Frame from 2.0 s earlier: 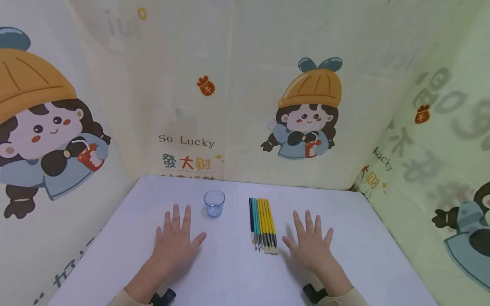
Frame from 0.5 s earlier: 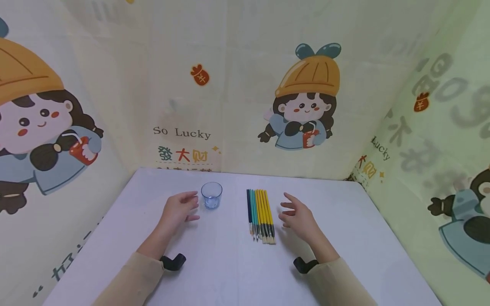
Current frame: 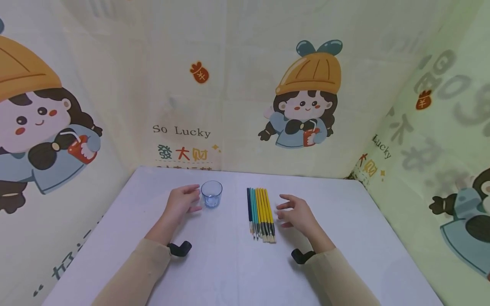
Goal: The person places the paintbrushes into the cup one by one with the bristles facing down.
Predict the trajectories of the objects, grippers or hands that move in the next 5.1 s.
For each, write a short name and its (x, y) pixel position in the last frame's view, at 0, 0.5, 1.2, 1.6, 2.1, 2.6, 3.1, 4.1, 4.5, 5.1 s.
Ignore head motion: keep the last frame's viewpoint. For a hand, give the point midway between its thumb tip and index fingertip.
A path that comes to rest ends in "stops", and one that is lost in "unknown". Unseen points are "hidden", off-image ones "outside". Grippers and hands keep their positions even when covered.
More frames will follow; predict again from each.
yellow paintbrush: (269, 214) (269, 214) (269, 214) (269, 214) (270, 214) (270, 213) (270, 206) (257, 188) (250, 180) (238, 169)
right hand: (278, 205) (272, 205) (269, 203) (269, 204) (269, 204) (270, 205) (270, 199) (257, 180) (251, 170) (239, 158)

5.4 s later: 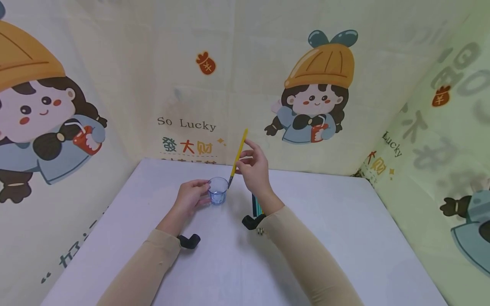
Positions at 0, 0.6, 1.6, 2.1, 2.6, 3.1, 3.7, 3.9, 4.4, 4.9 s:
yellow paintbrush: (237, 159) (225, 165) (210, 172) stops
right hand: (239, 149) (224, 155) (215, 166) (224, 164) (236, 166) (249, 173) (262, 178) (266, 181) (274, 186) (276, 192)

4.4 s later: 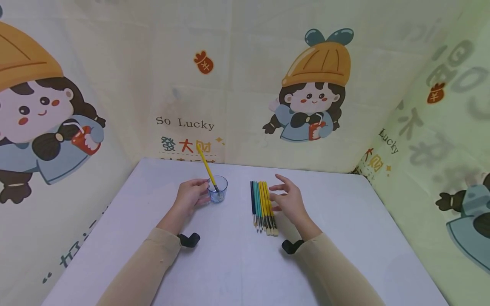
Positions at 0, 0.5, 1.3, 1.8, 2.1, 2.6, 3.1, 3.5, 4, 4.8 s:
yellow paintbrush: (269, 207) (269, 207) (269, 207) (273, 207) (274, 208) (274, 205) (272, 199) (267, 193) (260, 185) (253, 170)
right hand: (272, 184) (274, 190) (270, 196) (272, 200) (271, 199) (273, 197) (271, 191) (266, 184) (259, 176) (256, 159)

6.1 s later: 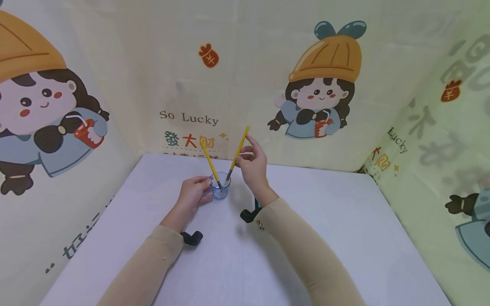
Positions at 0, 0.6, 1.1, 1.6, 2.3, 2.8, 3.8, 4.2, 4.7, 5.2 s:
yellow paintbrush: (237, 156) (224, 167) (214, 166) stops
right hand: (239, 144) (224, 156) (227, 160) (233, 162) (246, 167) (255, 172) (269, 180) (274, 183) (276, 187) (273, 189)

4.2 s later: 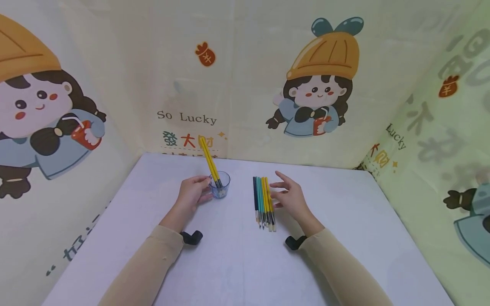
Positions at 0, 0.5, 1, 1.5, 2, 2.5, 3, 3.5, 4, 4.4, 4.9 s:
yellow paintbrush: (269, 203) (269, 203) (269, 203) (269, 203) (270, 203) (270, 203) (271, 202) (269, 196) (265, 184) (261, 173) (254, 163)
right hand: (273, 182) (275, 185) (272, 187) (269, 191) (270, 192) (270, 195) (269, 194) (268, 189) (264, 177) (261, 165) (256, 155)

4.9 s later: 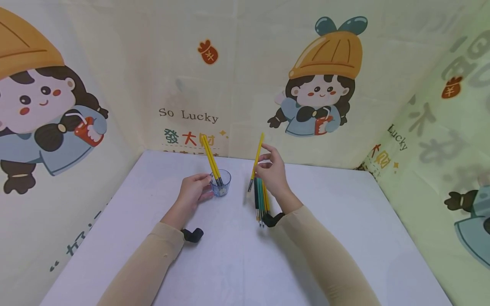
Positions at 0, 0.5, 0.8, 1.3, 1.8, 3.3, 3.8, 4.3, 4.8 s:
yellow paintbrush: (256, 162) (248, 154) (244, 151) (234, 151) (231, 159) (217, 163) stops
right hand: (257, 154) (250, 146) (247, 142) (235, 142) (230, 151) (247, 164) (259, 167) (266, 174) (269, 179)

